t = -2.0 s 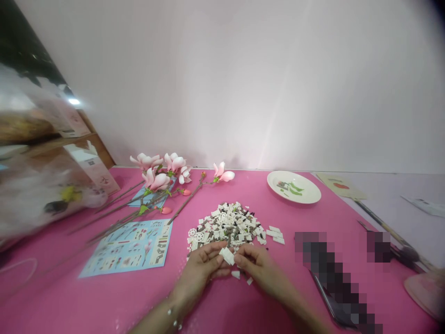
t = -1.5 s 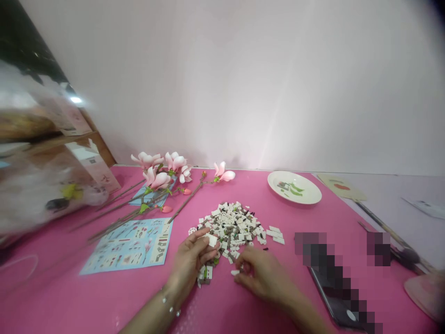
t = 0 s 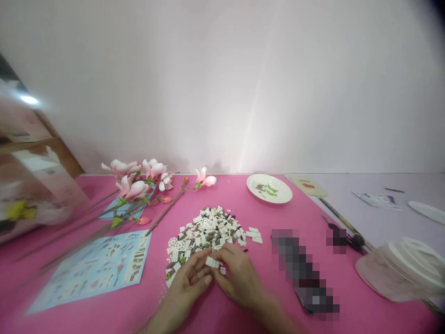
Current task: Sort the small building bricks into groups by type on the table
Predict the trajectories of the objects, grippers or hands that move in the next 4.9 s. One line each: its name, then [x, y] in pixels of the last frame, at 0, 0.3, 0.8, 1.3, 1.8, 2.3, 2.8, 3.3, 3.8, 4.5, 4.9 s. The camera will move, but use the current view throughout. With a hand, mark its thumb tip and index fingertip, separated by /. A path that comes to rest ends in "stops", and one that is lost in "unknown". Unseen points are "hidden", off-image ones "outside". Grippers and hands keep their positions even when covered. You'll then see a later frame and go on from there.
white rectangular flat brick: [212, 263] [226, 251] [262, 246] [258, 245] [260, 249] stops
left hand: [212, 274]/[212, 250] [205, 261]/[205, 247] [204, 260]/[204, 248] [203, 260]/[204, 249] [203, 260]/[203, 254] stops
right hand: [218, 268]/[212, 265] [233, 252]/[229, 248] [269, 248]/[267, 251] [264, 242]/[259, 238] [256, 234]/[254, 233] [258, 230]/[256, 228] [256, 230]/[256, 227] [250, 226]/[253, 224] [257, 229]/[262, 228] [264, 236]/[259, 235] [265, 243]/[262, 242]

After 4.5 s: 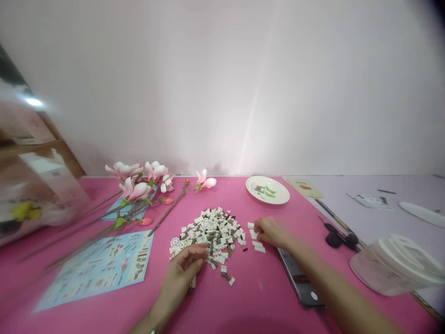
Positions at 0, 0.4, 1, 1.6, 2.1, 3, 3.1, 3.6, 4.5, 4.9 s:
white rectangular flat brick: [260, 249] [260, 249] [260, 247] [257, 239] [255, 233] stops
left hand: [205, 257]/[205, 253] [205, 258]/[205, 254] [205, 258]/[205, 254] [204, 257]/[205, 254] [205, 258]/[205, 254] [180, 240]/[181, 229] [176, 238]/[177, 228] [171, 236]/[176, 230] [179, 252]/[188, 249] [201, 247]/[196, 248]
right hand: [263, 236]/[258, 234] [264, 242]/[261, 241] [267, 251]/[264, 244] [262, 230]/[258, 228] [260, 229]/[252, 222] [207, 217]/[201, 219] [199, 220]/[197, 223] [197, 226]/[190, 228] [211, 234]/[211, 239] [209, 247]/[213, 258]

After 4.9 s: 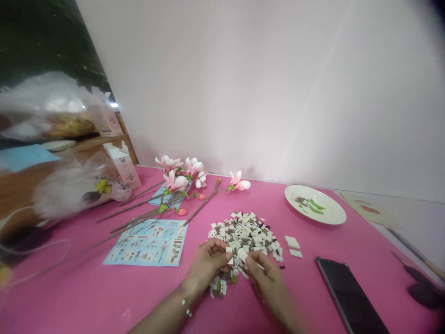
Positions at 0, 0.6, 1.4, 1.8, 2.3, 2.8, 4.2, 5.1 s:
white rectangular flat brick: [243, 255] [240, 261] [240, 262] [235, 257] [240, 262] [241, 264] [292, 229] [289, 233]
left hand: [236, 253]/[229, 252] [240, 262]/[237, 256] [242, 267]/[244, 251] [238, 255]/[238, 246] [240, 263]/[242, 254] [245, 268]/[243, 262] [237, 252]/[233, 245] [202, 229]/[201, 226]
right hand: [244, 255]/[246, 267] [243, 262]/[245, 276] [242, 265]/[247, 280] [254, 261]/[243, 257] [247, 267]/[243, 262] [244, 271]/[239, 265] [302, 231]/[292, 230] [302, 236]/[285, 230]

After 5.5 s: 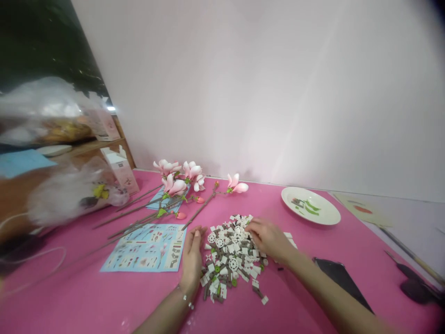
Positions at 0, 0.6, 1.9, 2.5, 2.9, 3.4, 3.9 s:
white round brick: [220, 242] [218, 241] hidden hidden [275, 217] stops
white round brick: [211, 238] [211, 238] hidden [261, 215] [270, 220] stops
white round brick: hidden hidden hidden hidden hidden [242, 222] [259, 214]
right hand: [253, 230]/[245, 236] [219, 242]/[218, 240] unknown

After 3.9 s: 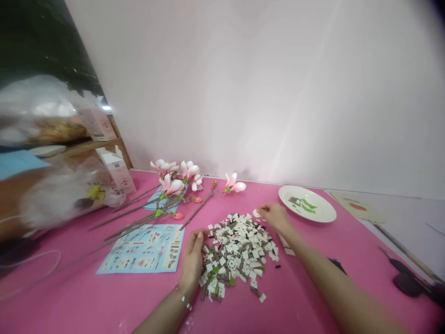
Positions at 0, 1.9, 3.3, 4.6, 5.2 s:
white round brick: [257, 213] [264, 219] stops
white rectangular flat brick: hidden [231, 242] [193, 239] [190, 238] [193, 240]
right hand: [259, 212]/[257, 214] [236, 243]/[235, 250] [226, 235]/[222, 234] [232, 270]/[223, 258] [262, 243]/[255, 244]

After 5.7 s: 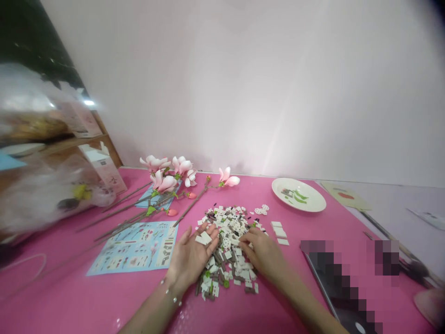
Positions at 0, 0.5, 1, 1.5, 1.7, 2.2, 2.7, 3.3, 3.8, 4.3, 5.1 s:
white rectangular flat brick: [201, 240] [217, 253] [220, 256] [220, 256] [220, 257] [221, 257] [219, 256] [240, 245] [280, 226] stops
white rectangular flat brick: [206, 237] [223, 249] [231, 251] [228, 246] [229, 246] [229, 247] [237, 247] [247, 247] [284, 226] stops
left hand: [197, 226]/[205, 224] [211, 232]/[226, 235] [216, 238]/[231, 239] [214, 236]/[229, 238] [213, 235]/[229, 237] [213, 234]/[230, 239] [211, 234]/[230, 239] [208, 233]/[227, 232] [204, 232]/[224, 228] stops
right hand: [243, 240]/[243, 249] [230, 257]/[228, 258] [238, 252]/[232, 252] [238, 250]/[228, 248] [238, 249]/[232, 251] [236, 250]/[232, 255] [227, 259]/[223, 262] [250, 249]/[245, 244] [289, 229]/[280, 227] [290, 227]/[283, 226] [289, 226]/[283, 223]

